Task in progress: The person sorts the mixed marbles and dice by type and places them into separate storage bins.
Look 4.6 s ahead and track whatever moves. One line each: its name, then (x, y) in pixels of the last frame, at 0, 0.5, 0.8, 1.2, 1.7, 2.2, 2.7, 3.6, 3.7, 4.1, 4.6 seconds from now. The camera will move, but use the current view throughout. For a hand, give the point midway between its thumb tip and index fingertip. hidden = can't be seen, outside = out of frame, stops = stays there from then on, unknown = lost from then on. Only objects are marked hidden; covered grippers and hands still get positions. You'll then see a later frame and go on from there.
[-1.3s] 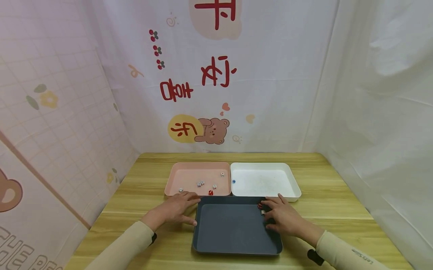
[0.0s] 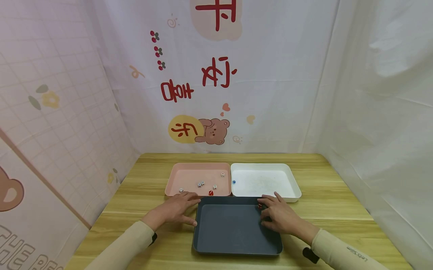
clear glass marble: hidden hidden (257, 213) (255, 208) (253, 201) (254, 193) (256, 186) (254, 182) (250, 192) (250, 192) hidden
right hand: (263, 224) (259, 219) (258, 215) (256, 210) (254, 202) (255, 195) (258, 188) (256, 183) stops

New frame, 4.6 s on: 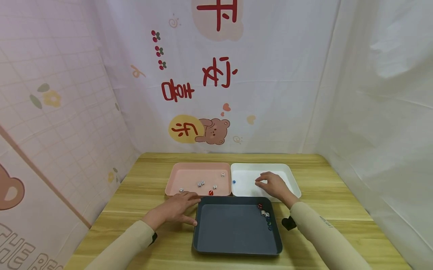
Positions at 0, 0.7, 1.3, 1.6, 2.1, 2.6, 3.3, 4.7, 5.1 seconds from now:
right hand: (257, 184) (255, 193) (256, 195) (258, 198) (261, 210) (267, 209) (272, 207) stops

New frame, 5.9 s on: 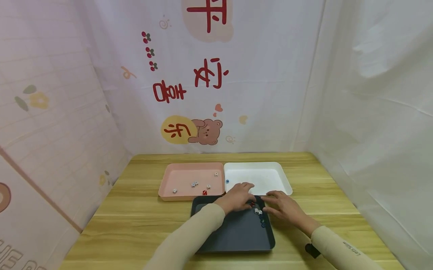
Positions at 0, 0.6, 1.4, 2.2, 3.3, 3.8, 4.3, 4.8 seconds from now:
red die: (254, 205) (250, 204) (231, 195) (196, 181) (183, 192) stops
left hand: (255, 206) (250, 208) (231, 196) (196, 184) (189, 174) (203, 172) (226, 180) (240, 192)

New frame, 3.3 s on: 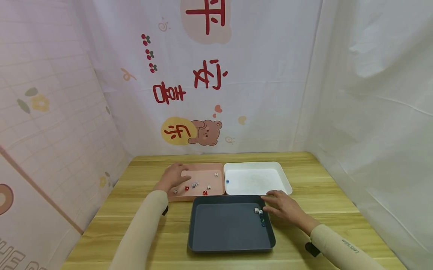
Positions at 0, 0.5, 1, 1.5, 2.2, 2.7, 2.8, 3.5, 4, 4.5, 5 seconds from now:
white die: (256, 210) (256, 210) (256, 210) (256, 210) (256, 210) (256, 210) (256, 210) (257, 210) (253, 205) (247, 195) (239, 187)
left hand: (189, 174) (204, 172) (226, 180) (240, 192) (253, 204) (257, 210) (257, 210) (258, 212) (254, 207) (248, 197) (240, 188)

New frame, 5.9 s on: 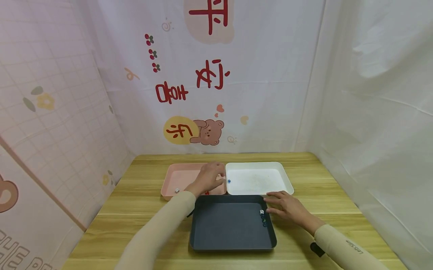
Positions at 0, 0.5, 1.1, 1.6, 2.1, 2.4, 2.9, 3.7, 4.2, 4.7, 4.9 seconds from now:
white die: (223, 178) (211, 173) (196, 174) (192, 177) (188, 188) stops
left hand: (224, 180) (211, 176) (196, 177) (191, 180) (194, 182) (196, 180) (205, 178) (227, 183) (242, 188) (255, 199) (258, 204)

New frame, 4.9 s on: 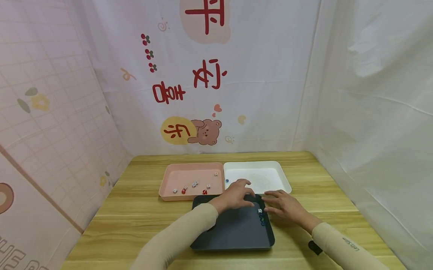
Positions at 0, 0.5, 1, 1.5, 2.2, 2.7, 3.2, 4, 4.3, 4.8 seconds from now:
white die: (260, 211) (260, 211) (260, 211) (260, 211) (257, 208) (253, 202) (246, 191) (226, 176) (216, 174) (204, 173)
left hand: (256, 203) (259, 209) (260, 212) (262, 212) (258, 209) (253, 203) (246, 192) (226, 177) (216, 176) (203, 175)

